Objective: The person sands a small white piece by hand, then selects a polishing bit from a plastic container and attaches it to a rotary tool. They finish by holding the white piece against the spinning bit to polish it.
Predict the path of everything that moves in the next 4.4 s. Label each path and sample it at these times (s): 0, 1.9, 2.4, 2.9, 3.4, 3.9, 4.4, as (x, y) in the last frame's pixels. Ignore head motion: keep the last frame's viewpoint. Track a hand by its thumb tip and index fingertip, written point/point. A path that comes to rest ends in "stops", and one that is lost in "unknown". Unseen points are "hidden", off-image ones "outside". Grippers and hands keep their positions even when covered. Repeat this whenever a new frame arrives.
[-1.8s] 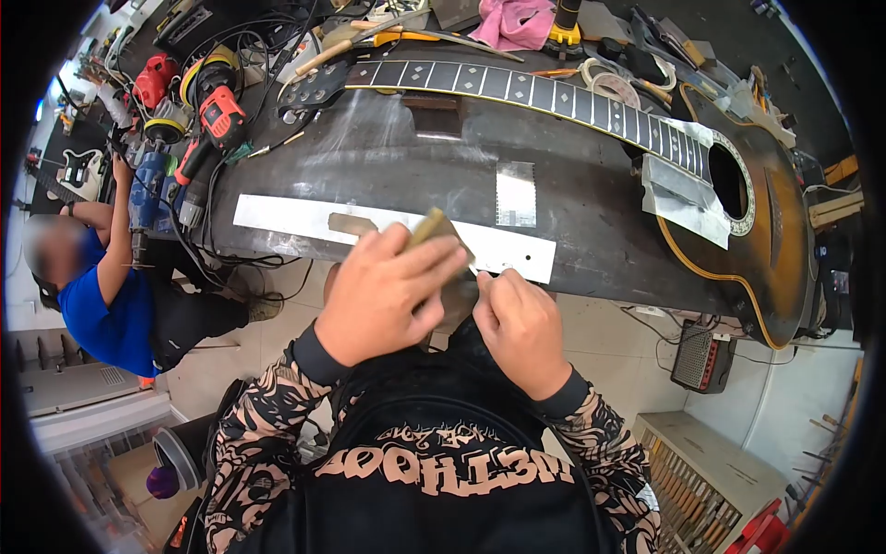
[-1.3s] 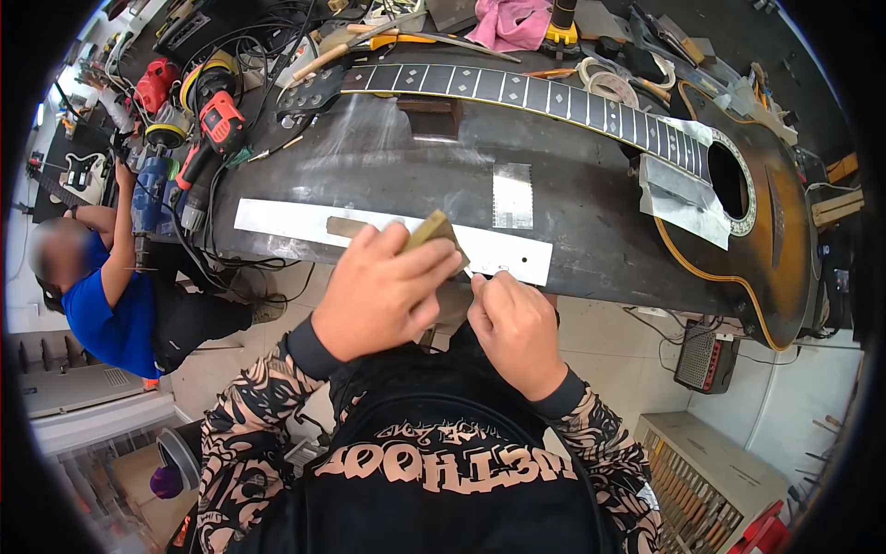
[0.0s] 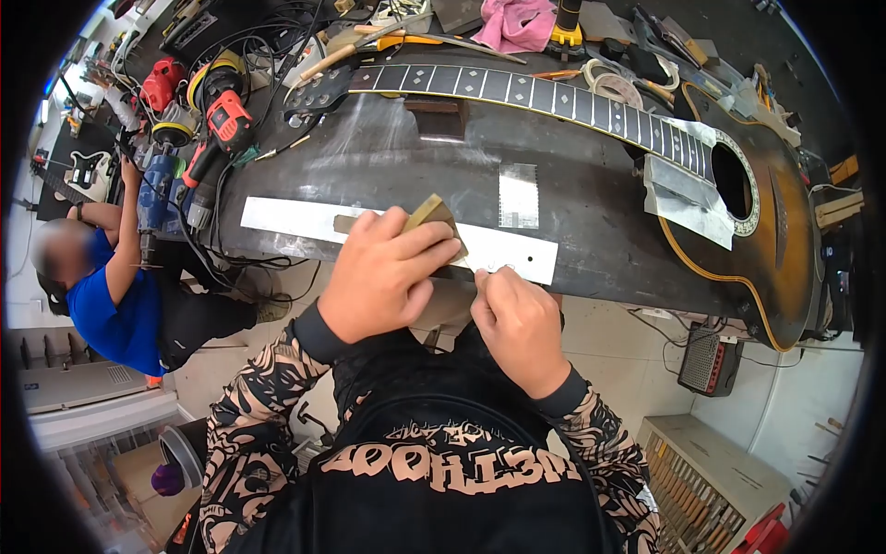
olive sanding block: (436, 229) (440, 235) (416, 214) (434, 231) (443, 248) (417, 220) (420, 218)
left hand: (419, 282)/(457, 249) (421, 289)/(461, 257) (406, 265)/(439, 231) (413, 274)/(447, 241) (420, 297)/(460, 263) (404, 271)/(436, 235) (409, 274)/(445, 240)

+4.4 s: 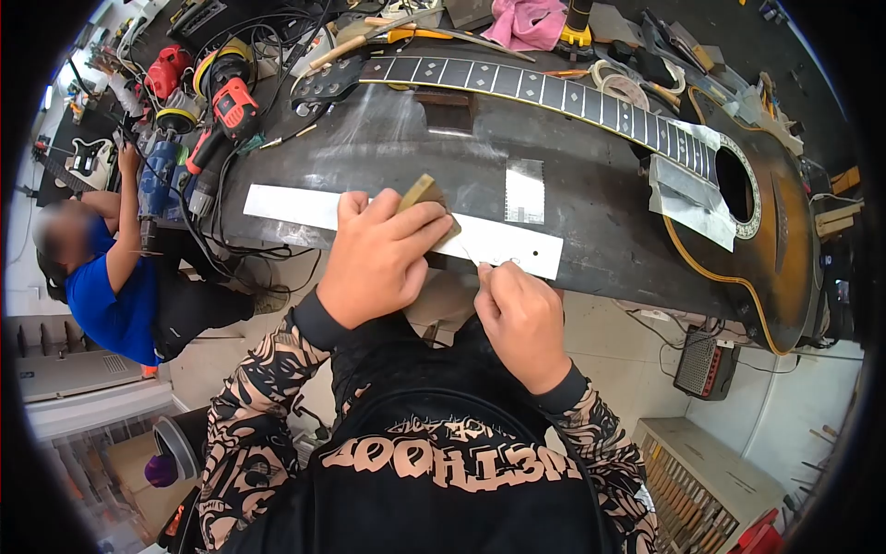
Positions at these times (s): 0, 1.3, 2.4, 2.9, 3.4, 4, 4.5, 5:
olive sanding block: (428, 209) (443, 228) (438, 221) (454, 242) (444, 219) (445, 224) (389, 155) (275, 73)
small thin white piece: (471, 258) (476, 262) (475, 261) (484, 263) (484, 261) (485, 261) (472, 289) (503, 318)
left hand: (414, 264)/(452, 232) (420, 276)/(459, 243) (422, 269)/(454, 235) (428, 286)/(468, 256) (423, 270)/(466, 234) (428, 273)/(473, 244) (345, 180)/(370, 125) (494, 333)/(501, 319)
right hand: (483, 286)/(488, 281) (483, 282)/(491, 281) (481, 281)/(489, 281) (482, 282)/(491, 284) (488, 285)/(503, 291) (490, 286)/(502, 290) (495, 306)/(504, 306) (507, 335)/(518, 330)

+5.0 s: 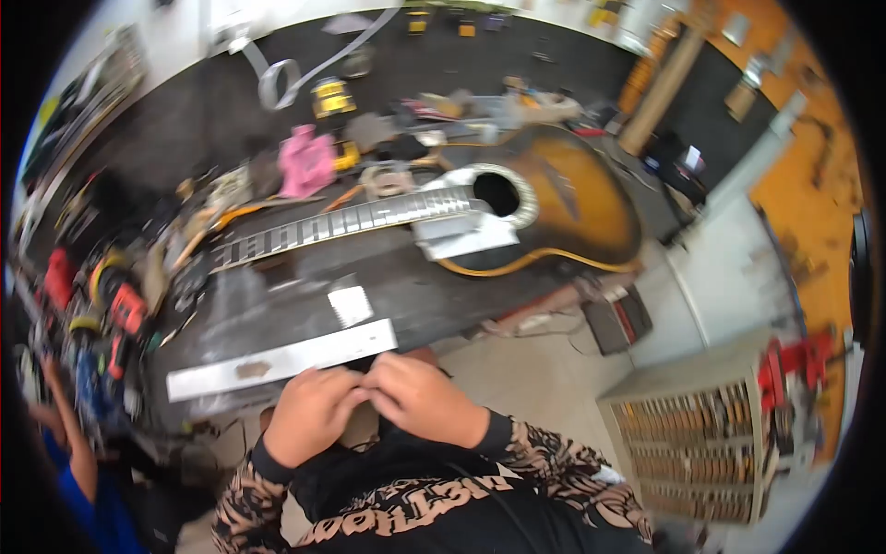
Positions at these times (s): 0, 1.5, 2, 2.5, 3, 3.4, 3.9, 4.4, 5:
small thin white piece: (363, 386) (308, 461) (274, 473) (316, 478) (524, 486) (588, 447) (529, 401) (489, 369) (379, 449)
black and yellow rotary tool: hidden hidden hidden hidden (624, 173) (624, 173) (624, 173) (623, 172) (397, 427)
left hand: (364, 399)/(364, 388) (307, 466)/(310, 464) (273, 480)/(272, 478) (311, 482)/(307, 482) (509, 490)/(511, 486) (572, 449)/(574, 445) (526, 396)/(510, 404) (489, 379)/(479, 373) (409, 425)/(404, 400)
right hand: (372, 395)/(375, 388) (318, 467)/(314, 461) (281, 477)/(279, 474) (328, 482)/(334, 479) (524, 489)/(534, 487) (592, 456)/(601, 456) (657, 236)/(657, 223) (626, 186)/(635, 184) (427, 470)/(423, 425)

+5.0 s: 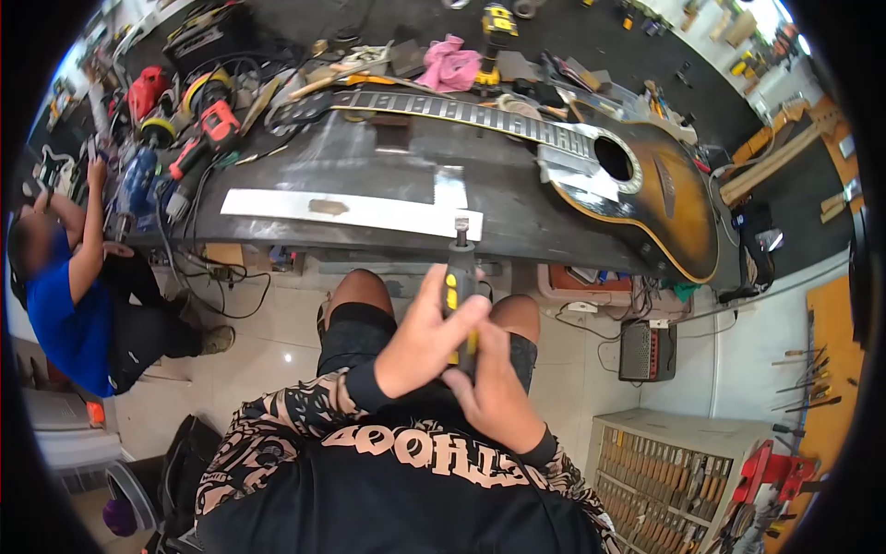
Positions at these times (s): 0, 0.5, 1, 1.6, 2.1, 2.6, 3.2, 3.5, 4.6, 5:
small thin white piece: (420, 328) (316, 348) (391, 363) (489, 376) (564, 381) (493, 361) (397, 329) (351, 312) (477, 322) (532, 324)
long white flat bar: (352, 209) (352, 209) (352, 209) (352, 209) (352, 209) (352, 209) (350, 211) (411, 298) hidden hidden
black and yellow rotary tool: (461, 302) (317, 375) (306, 384) (473, 394) (553, 405) (371, 339) (332, 344) (350, 343) (479, 347) (525, 343)
small sanding drum bit: (461, 229) hidden hidden hidden hidden (531, 319) (401, 227) (351, 194) (351, 194) hidden
left hand: (477, 301)/(479, 280) (330, 390)/(319, 363) (318, 397)/(311, 377) (456, 405)/(479, 384) (540, 420)/(547, 395) (390, 359)/(384, 334) (344, 355)/(340, 332) (360, 357)/(361, 325) (487, 371)/(484, 337) (532, 362)/(524, 341)
right hand: (461, 366)/(485, 312) (344, 373)/(353, 363) (339, 382)/(357, 381) (481, 414)/(473, 425) (581, 422)/(582, 426) (508, 311)/(515, 316) (352, 234)/(365, 197) (476, 358)/(499, 326) (574, 236)/(572, 231) (585, 329)/(574, 333)

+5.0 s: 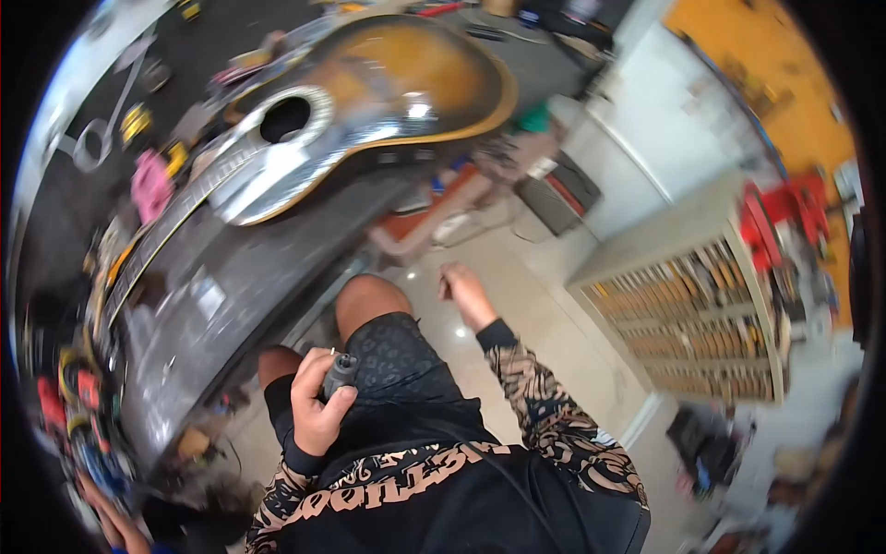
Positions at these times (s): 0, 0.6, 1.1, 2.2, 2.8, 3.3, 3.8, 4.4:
small thin white piece: (332, 352) (559, 298) (609, 304) (602, 323) (600, 322) (595, 330) stops
black and yellow rotary tool: (338, 377) (548, 323) (598, 324) (591, 342) (590, 340) (584, 349) stops
clear plastic drawer of bits: hidden (713, 283) (706, 306) (706, 317) stops
gray sandpaper strip: hidden (759, 303) (759, 303) (756, 330) (721, 319) (681, 327) (735, 342) (728, 335)
left hand: (356, 391)/(347, 366) (560, 343)/(547, 314) (611, 340)/(595, 320) (600, 361)/(591, 342) (599, 356)/(590, 340) (591, 369)/(584, 347) (588, 365)/(581, 346) (586, 362)/(582, 343)
right hand: (447, 261)/(440, 273) (695, 281)/(697, 277) (672, 324)/(680, 322) (678, 329)/(693, 329) (654, 326)/(665, 322) (641, 351)/(652, 348) (699, 377)/(705, 368) (697, 365)/(707, 359)

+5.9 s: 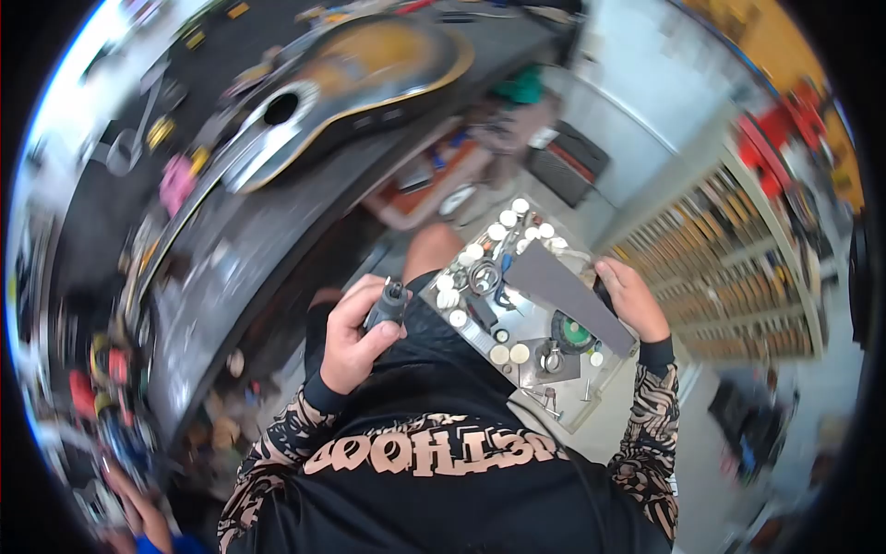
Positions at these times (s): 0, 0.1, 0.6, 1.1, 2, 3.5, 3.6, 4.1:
small thin white piece: (388, 280) (304, 320) hidden hidden (217, 452) (223, 417) (223, 417) (217, 422)
black and yellow rotary tool: (386, 309) (311, 347) (227, 468) (222, 465) (231, 460) (236, 427) (236, 425) (229, 430)
clear plastic drawer of bits: (526, 313) (471, 314) (334, 361) (335, 371) stops
left hand: (397, 328)/(404, 298) (322, 362)/(329, 329) (227, 473)/(230, 454) (220, 467)/(225, 449) (229, 463)/(232, 445) (242, 427)/(234, 419) (242, 426)/(234, 418) (229, 432)/(231, 419)
right hand: (599, 265)/(596, 277) (518, 251)/(520, 258) (285, 325)/(299, 319) (267, 423)/(250, 421) (279, 420)/(274, 424) (282, 408)/(275, 403) (266, 400)/(258, 394) (268, 385)/(258, 381)

